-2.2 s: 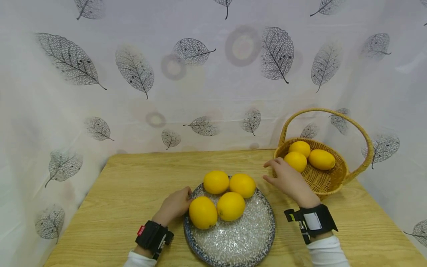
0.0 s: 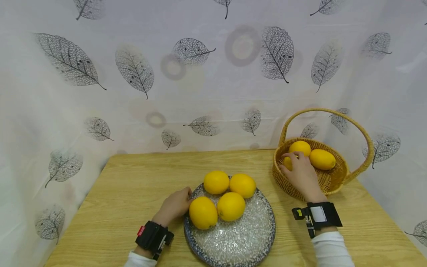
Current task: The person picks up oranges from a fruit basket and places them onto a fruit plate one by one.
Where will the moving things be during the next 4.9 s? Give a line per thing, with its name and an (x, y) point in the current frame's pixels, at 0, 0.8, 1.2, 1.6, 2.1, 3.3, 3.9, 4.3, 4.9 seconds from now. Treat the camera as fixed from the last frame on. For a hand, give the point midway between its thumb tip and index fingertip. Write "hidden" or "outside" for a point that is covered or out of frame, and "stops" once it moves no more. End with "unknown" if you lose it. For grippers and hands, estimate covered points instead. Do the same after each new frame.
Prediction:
yellow citrus fruit: (294, 162) (292, 162) (290, 165) (289, 166) (288, 167) (286, 171) (281, 174) (278, 177) (278, 177)
wicker basket with handle: (312, 171) (312, 171) (312, 171) (312, 171) (312, 171) (308, 173) (303, 175) (299, 177) (299, 177)
right hand: (283, 162) (290, 160) (291, 162) (288, 162) (284, 160) (281, 164) (274, 168) stops

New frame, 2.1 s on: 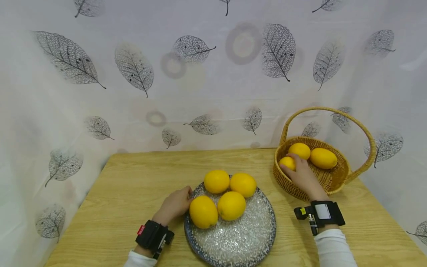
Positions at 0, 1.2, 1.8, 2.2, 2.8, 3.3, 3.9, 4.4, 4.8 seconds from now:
yellow citrus fruit: (289, 166) (287, 170) (282, 174) (279, 176) (279, 177) (280, 173) (281, 165) (270, 167) (261, 173)
wicker basket with handle: (312, 171) (310, 172) (304, 175) (301, 176) stops
right hand: (285, 159) (282, 164) (275, 167) (273, 168) (273, 168) (276, 164) (276, 157) (265, 161) (254, 169)

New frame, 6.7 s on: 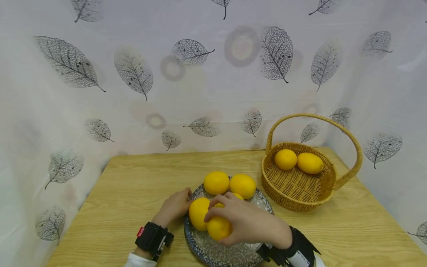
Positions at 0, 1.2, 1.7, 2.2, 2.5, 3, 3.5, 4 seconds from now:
yellow citrus fruit: (221, 226) (223, 241) (223, 240) stops
right hand: (211, 234) (213, 252) (213, 249) (214, 246) (213, 243) (213, 243) (213, 224) (232, 187)

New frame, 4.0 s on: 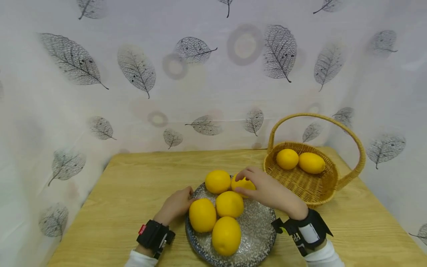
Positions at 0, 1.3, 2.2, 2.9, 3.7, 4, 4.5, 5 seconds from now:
right hand: (234, 186) (288, 147) (290, 149) (282, 155) (281, 156) stops

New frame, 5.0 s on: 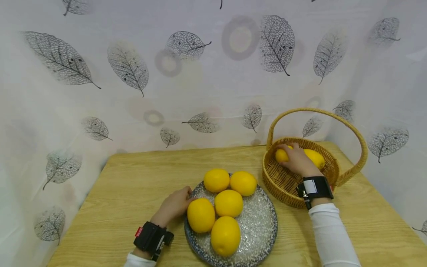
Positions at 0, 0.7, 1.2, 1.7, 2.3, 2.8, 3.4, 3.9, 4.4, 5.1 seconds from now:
yellow citrus fruit: (285, 155) (285, 154) (284, 152) (284, 147) (283, 146) (278, 149) (271, 154) (267, 165) (260, 173) (246, 188)
right hand: (279, 154) (279, 153) (280, 151) (280, 146) (280, 146) (274, 148) (267, 153) (263, 166) (256, 174) (242, 190)

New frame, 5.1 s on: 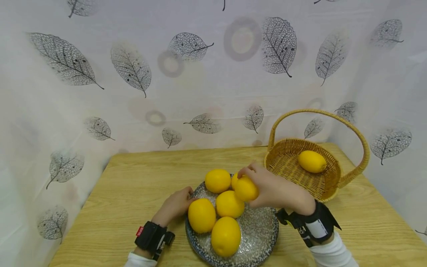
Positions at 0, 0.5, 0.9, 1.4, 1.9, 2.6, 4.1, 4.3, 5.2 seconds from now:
yellow citrus fruit: (247, 188) (244, 192) (245, 192) (248, 197) (248, 205) (252, 206) (253, 213) stops
right hand: (244, 191) (242, 194) (240, 194) (245, 198) (245, 207) (248, 210) (249, 220) stops

